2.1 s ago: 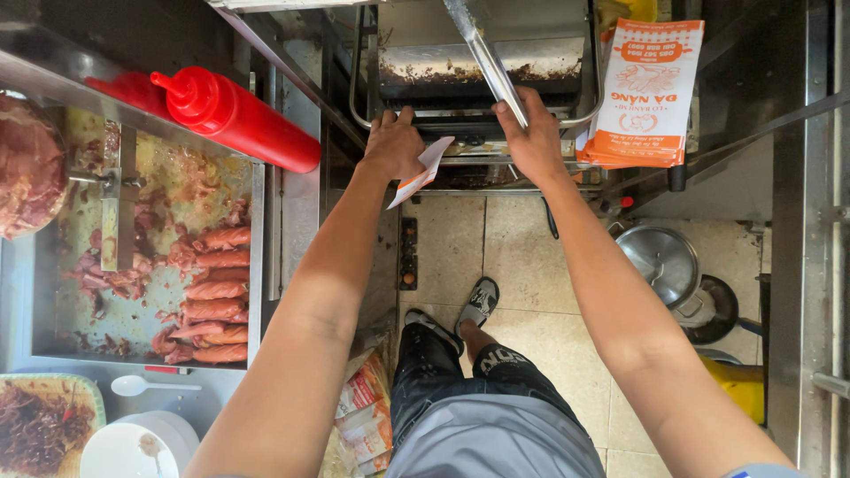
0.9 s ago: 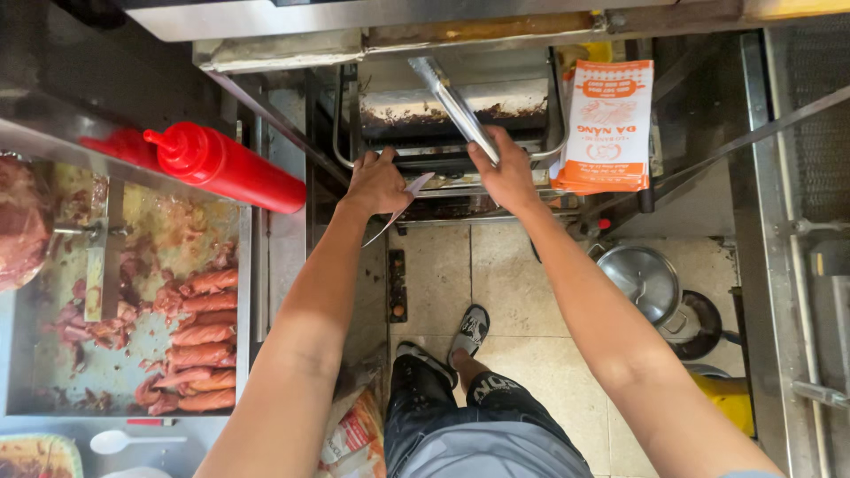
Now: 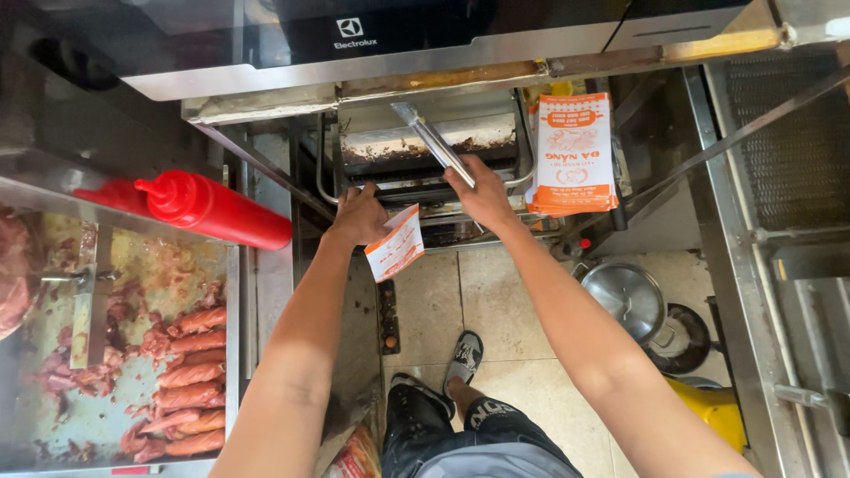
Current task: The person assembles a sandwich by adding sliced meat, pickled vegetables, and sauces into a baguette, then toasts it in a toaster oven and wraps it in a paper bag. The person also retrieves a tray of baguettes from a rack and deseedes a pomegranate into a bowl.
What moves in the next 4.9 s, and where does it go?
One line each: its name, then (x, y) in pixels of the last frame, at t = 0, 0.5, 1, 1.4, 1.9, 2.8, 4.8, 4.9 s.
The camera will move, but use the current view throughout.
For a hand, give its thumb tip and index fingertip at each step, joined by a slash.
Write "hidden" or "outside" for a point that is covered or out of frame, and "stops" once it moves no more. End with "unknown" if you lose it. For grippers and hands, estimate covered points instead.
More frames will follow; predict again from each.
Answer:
metal tongs: (436, 143) (437, 146) (439, 145) (438, 146) (434, 143) (473, 203) (457, 166) (455, 169)
orange and white paper bag: (396, 244) (397, 245) (387, 242) (393, 241) (400, 238) (396, 235) hidden (369, 128)
right hand: (448, 169)/(455, 160) (447, 171)/(456, 161) (451, 172)/(461, 159) (449, 171)/(459, 159) (447, 174)/(458, 160) (484, 243)/(499, 223) (466, 189)/(471, 180) (466, 193)/(471, 185)

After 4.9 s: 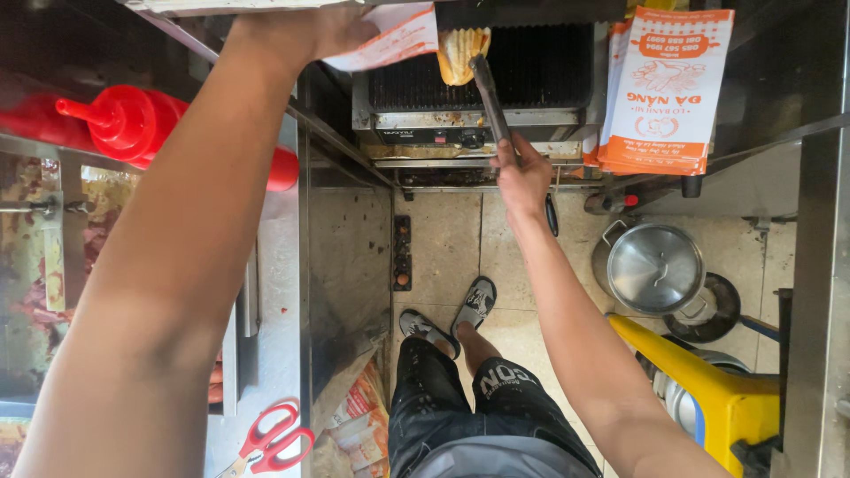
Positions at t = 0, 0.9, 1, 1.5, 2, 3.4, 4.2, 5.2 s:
metal tongs: (493, 106) (429, 233) (370, 265) (247, 428) (520, 464) outside outside outside
orange and white paper bag: (388, 37) (350, 250) (262, 324) (239, 431) (234, 395) stops
left hand: (374, 32)/(363, 14) (324, 292)/(317, 282) (213, 394)/(209, 377) outside outside/(362, 447) outside outside outside
right hand: (502, 139)/(509, 129) (466, 278)/(458, 247) (413, 303)/(400, 271) (301, 457)/(287, 421) outside/(568, 458) outside outside outside

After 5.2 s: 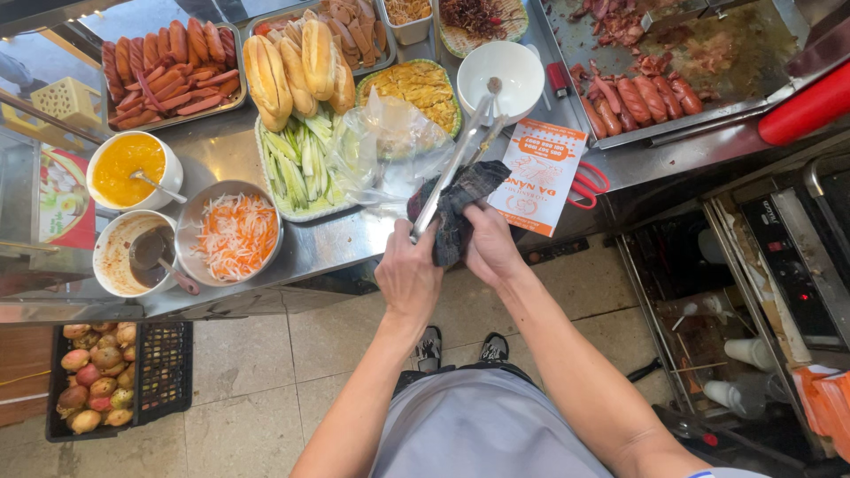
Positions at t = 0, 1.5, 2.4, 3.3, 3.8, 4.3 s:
metal tongs: (456, 166) (398, 201) outside outside (758, 266) outside
orange and white paper bag: (537, 175) (537, 175) (537, 175) (537, 175) (539, 162) (746, 242)
dark cleaning cloth: (456, 206) (501, 189) outside hidden hidden hidden
left hand: (432, 252)/(437, 216) (349, 266)/(366, 300) (686, 465)/outside outside/(824, 473) (527, 216)/(535, 186) (758, 220)/(750, 217)
right hand: (461, 199)/(447, 188) (520, 142)/(504, 164) outside outside (715, 307)/(719, 296) (789, 227)/(814, 206)

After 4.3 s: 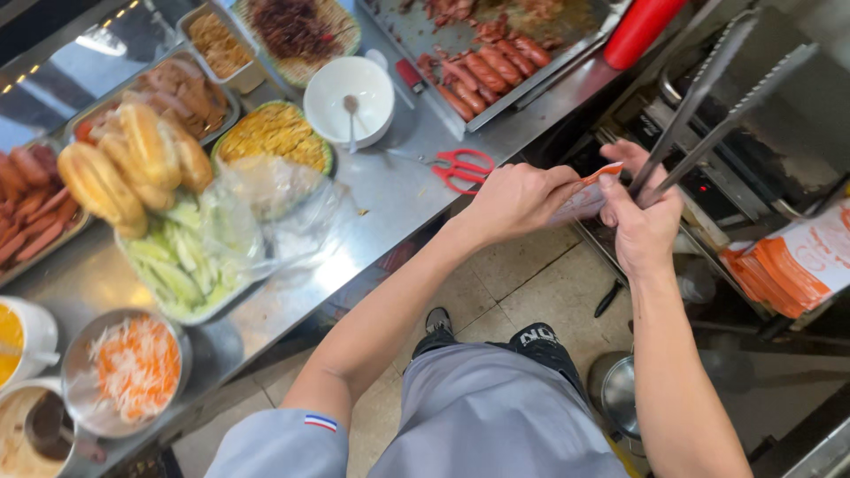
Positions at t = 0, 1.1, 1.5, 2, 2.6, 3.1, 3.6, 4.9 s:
metal tongs: (711, 117) (795, 219) (760, 242) (736, 222) (722, 212) (723, 203) (723, 194) (720, 195)
orange and white paper bag: (584, 197) (665, 189) (642, 171) (650, 176) stops
sandwich press lid: (784, 119) (741, 151) stops
left hand: (572, 188)/(568, 182) (668, 171)/(676, 158) (653, 154)/(660, 149) (661, 160)/(664, 159) stops
right hand: (602, 181)/(614, 152) (738, 229)/(731, 253) (702, 243)/(697, 262) (687, 224)/(677, 234) (669, 221)/(670, 223) (677, 210)/(680, 218) (688, 205)/(695, 212) (700, 214)/(686, 220)

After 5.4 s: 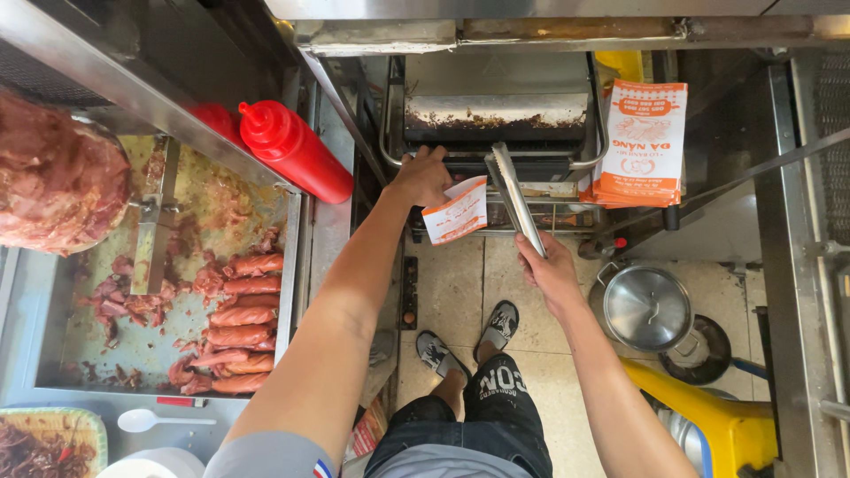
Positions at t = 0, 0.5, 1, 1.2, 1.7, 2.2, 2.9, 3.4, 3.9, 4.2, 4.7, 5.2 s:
metal tongs: (515, 203) (515, 221) (514, 227) (518, 226) (510, 224) (510, 225) (503, 204) (486, 148) (491, 124) (494, 140) (578, 277) (474, 250)
orange and white paper bag: (457, 211) (440, 208) (443, 205) (442, 204) (446, 205) (447, 204) (434, 190) (436, 154) (438, 116) (439, 91) (447, 198) (421, 204)
sandwich press lid: (495, 112) (496, 108) (496, 108) (496, 110) (499, 109) (498, 111) (495, 98) hidden hidden hidden (490, 114) (470, 123)
toasted baguette sandwich: hidden hidden hidden hidden hidden hidden hidden (479, 92) (478, 95) (483, 109) (534, 225) (393, 249)
left hand: (440, 204)/(443, 200) (432, 202)/(433, 195) (434, 202)/(434, 194) (435, 201)/(432, 195) (435, 202)/(434, 193) (435, 203)/(433, 196) (425, 182)/(422, 172) (412, 61)/(406, 40) (419, 60)/(417, 29) (422, 87)/(421, 53) (445, 193)/(422, 184) (398, 247)/(383, 233)
right hand: (518, 238)/(518, 243) (524, 256)/(525, 261) (522, 257)/(522, 263) (526, 249)/(523, 257) (529, 233)/(515, 243) (526, 226)/(511, 236) (520, 212)/(511, 213) (500, 172)/(497, 171) (499, 144)/(499, 144) (506, 158)/(513, 149) (613, 303)/(603, 288) (533, 263)/(508, 244)

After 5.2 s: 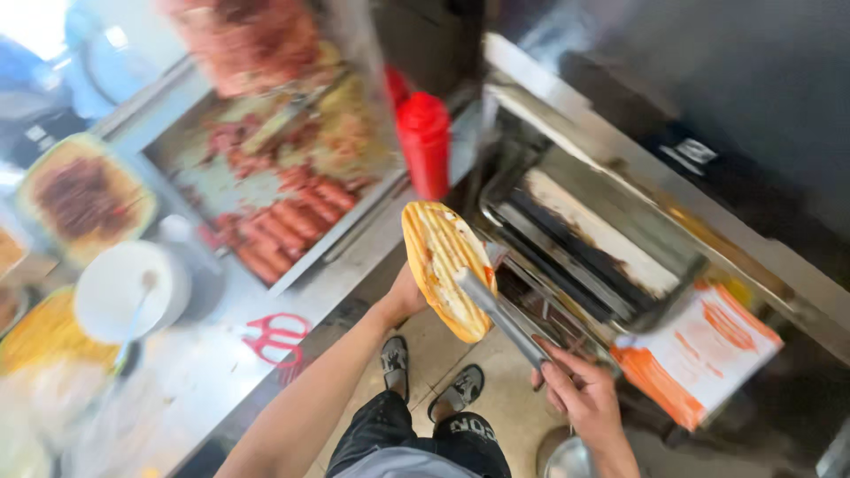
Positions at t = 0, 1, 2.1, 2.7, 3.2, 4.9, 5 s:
metal tongs: (505, 321) (193, 352) (244, 208) (244, 208) (244, 208) hidden hidden
orange and white paper bag: (493, 255) outside (74, 395) outside outside outside outside
left hand: (451, 271)/(447, 253) outside (37, 439)/(67, 415) outside outside outside outside
right hand: (546, 369)/(537, 339) (125, 413)/(131, 384) (109, 397)/(117, 380) outside/(123, 467) (5, 466)/(19, 475) outside outside

